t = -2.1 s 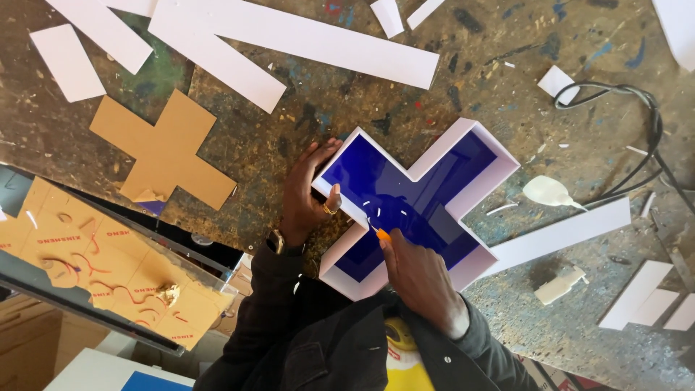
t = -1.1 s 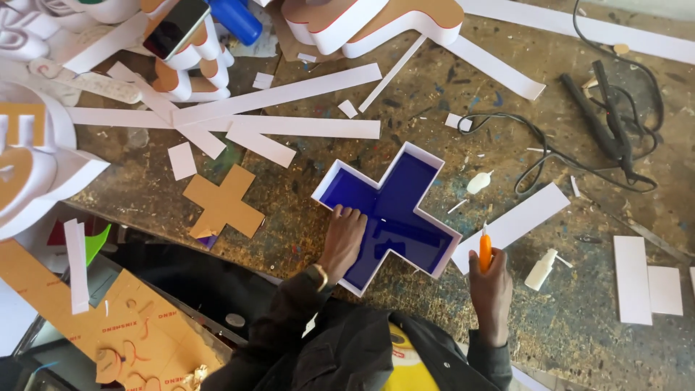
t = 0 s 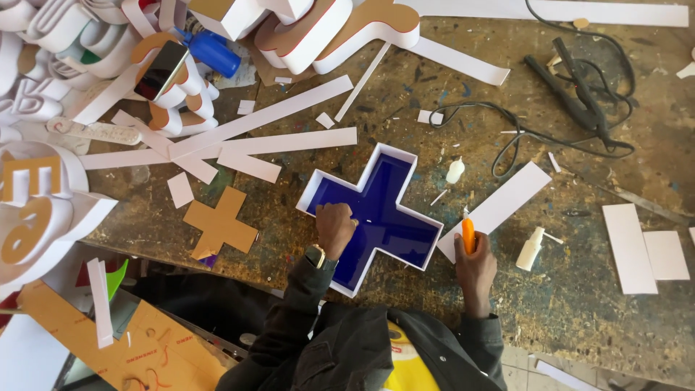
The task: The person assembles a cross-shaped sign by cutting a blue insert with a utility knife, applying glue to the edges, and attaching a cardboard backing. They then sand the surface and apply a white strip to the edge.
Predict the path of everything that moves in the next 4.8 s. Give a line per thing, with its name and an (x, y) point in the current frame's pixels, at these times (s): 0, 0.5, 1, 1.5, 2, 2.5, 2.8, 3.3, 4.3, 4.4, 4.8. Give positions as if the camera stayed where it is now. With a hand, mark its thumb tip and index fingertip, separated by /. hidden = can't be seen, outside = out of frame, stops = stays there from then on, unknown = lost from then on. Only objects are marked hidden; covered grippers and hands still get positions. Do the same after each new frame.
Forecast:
orange utility knife: (468, 235) (440, 267) (466, 247) (474, 248) (473, 247) (471, 252) (471, 250) (473, 251) (472, 259) (468, 256) (457, 259)
left hand: (355, 222)/(349, 218) (306, 195)/(313, 189) (343, 218)/(342, 220) (367, 219)/(370, 215) (369, 207)/(365, 201) (361, 190)/(368, 181) (365, 187)/(364, 185) (318, 165)/(328, 166) (395, 231)/(391, 231) (387, 222)/(384, 220) (361, 257)/(312, 225)
right hand: (458, 235)/(469, 236) (443, 249)/(435, 256) (475, 234)/(476, 248) (484, 233)/(478, 253) (482, 233)/(478, 253) (483, 233)/(478, 253) (482, 233)/(478, 252) (482, 236)/(477, 254) (485, 244)/(490, 247) (478, 243)/(484, 243) (486, 254)/(491, 236)

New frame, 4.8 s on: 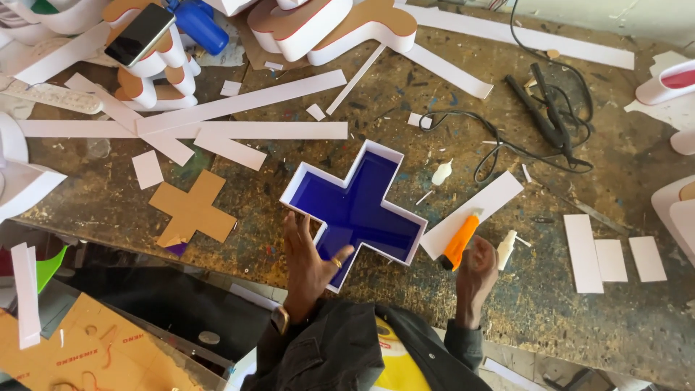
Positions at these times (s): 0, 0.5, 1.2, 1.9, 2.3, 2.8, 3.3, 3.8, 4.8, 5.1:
large cross-shaped sign with white sides: (354, 213) (347, 202) (338, 163) (342, 185) (344, 184) (342, 198) (324, 203) (330, 201) (339, 173) (339, 171)
left hand: (355, 249)/(307, 214) (330, 255)/(293, 222) (284, 221)/(326, 216) (291, 228)/(342, 222) (294, 224)/(344, 218) (330, 246)/(367, 225) (378, 237)/(375, 218) (319, 282)/(329, 283) (343, 232)/(330, 214) (350, 237)/(331, 211)
right hand: (470, 252)/(475, 236) (448, 233)/(441, 220) (452, 212)/(418, 191) (417, 171)/(394, 175) (429, 171)/(400, 174) (439, 188)/(399, 192) (396, 205)/(384, 206) (394, 188)/(389, 193) (358, 229)/(363, 203) (367, 221)/(362, 206)

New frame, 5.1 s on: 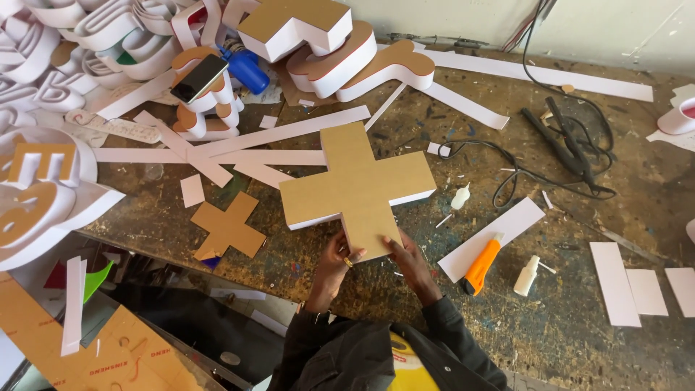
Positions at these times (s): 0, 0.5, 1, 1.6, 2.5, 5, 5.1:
large cross-shaped sign with white sides: (357, 190) (357, 191) (372, 195) (364, 184) (352, 158) (339, 215) (336, 227)
left hand: (366, 252)/(349, 228) (369, 249)/(345, 226) (300, 295)/(321, 257) (378, 254)/(357, 215) (382, 247)/(347, 209) (339, 272)/(335, 252) (339, 271)/(333, 252)
right hand: (382, 235)/(378, 222) (389, 232)/(380, 225) (439, 213)/(430, 201) (484, 179)/(466, 176) (407, 212)/(392, 196) (386, 279)/(370, 281) (400, 273)/(367, 288)

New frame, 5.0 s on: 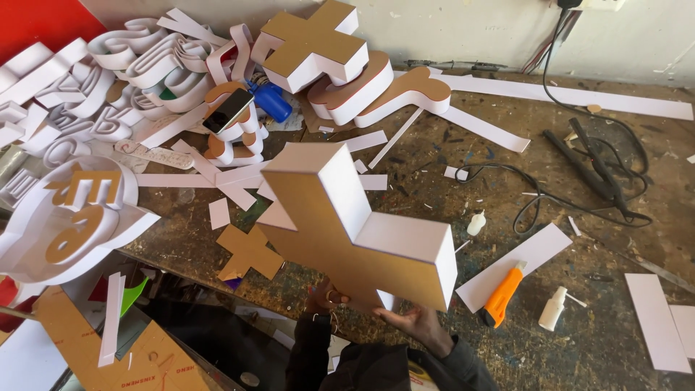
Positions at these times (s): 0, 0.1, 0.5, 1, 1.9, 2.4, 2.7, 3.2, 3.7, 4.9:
large cross-shaped sign with white sides: (350, 234) (347, 246) (331, 295) (347, 193) (299, 22) (256, 53) stops
small flat blue acrylic cross with paper covering: (251, 253) (251, 253) (251, 253) (251, 253) (251, 253) (251, 253) (251, 253) (251, 253) (251, 253) (354, 268)
left hand: (354, 290)/(351, 270) (354, 290)/(349, 270) (350, 280)/(351, 263) (367, 272)/(366, 245) (336, 80)/(318, 61) (371, 240)/(377, 231) (325, 277)/(322, 255) (261, 241)/(230, 255) (256, 271)/(245, 272) (365, 297)/(361, 267)
right hand: (400, 300)/(385, 301) (415, 294)/(382, 308) (418, 299)/(398, 295) (397, 276)/(409, 239) (396, 288)/(394, 281) (407, 283)/(403, 279) (408, 277)/(403, 276) (405, 281)/(399, 280) (405, 280)/(398, 276) (352, 289)/(361, 289)

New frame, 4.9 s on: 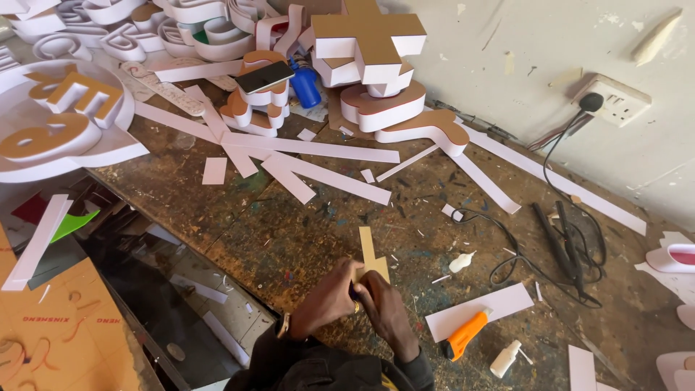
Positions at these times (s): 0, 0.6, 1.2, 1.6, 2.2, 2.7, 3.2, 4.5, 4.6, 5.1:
small flat blue acrylic cross with paper covering: (370, 267) (387, 289) (375, 247) (383, 250) (396, 270) (403, 277) (400, 258) (392, 260) (391, 263) (325, 224)
brown protective paper piece: hidden (384, 286) (447, 313) (420, 301) (382, 284) (393, 292) (419, 285) (401, 280) (400, 283) (386, 313)
left hand: (359, 300)/(364, 270) (373, 286)/(381, 276) (339, 247)/(342, 232) (354, 250)/(359, 234) (378, 264)/(380, 278) (391, 278)/(389, 295) (380, 259)/(379, 247) (379, 274)/(380, 268) (375, 274)/(377, 269) (316, 226)/(312, 228)
right hand: (355, 288)/(358, 291) (397, 279)/(379, 283) (460, 312)/(458, 309) (381, 274)/(381, 277) (375, 280)/(374, 293) (390, 289)/(395, 310) (427, 304)/(428, 315) (407, 264)/(396, 278) (408, 267)/(399, 281) (389, 290)/(381, 296)

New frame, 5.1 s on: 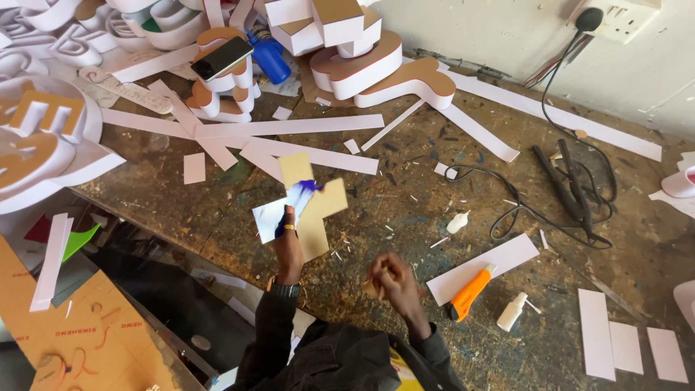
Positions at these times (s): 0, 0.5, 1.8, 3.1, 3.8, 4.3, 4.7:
small flat blue acrylic cross with paper covering: (303, 204) (373, 241) (339, 220) (291, 204) (356, 239) (348, 233) (276, 217)
brown protective paper piece: (376, 286) (384, 268) (384, 267) (395, 305) (392, 273) (388, 258) (424, 277)
left hand: (296, 207)/(295, 209) (370, 249)/(370, 248) (335, 219)/(329, 224) (276, 200)/(277, 211) (351, 250)/(345, 247) (334, 229)/(322, 223) (269, 209)/(252, 209)
right hand: (377, 262)/(370, 269) (388, 241)/(379, 257) (387, 244)/(379, 254) (400, 306)/(398, 308) (377, 237)/(379, 246) (391, 251)/(395, 265) (435, 255)/(440, 267)

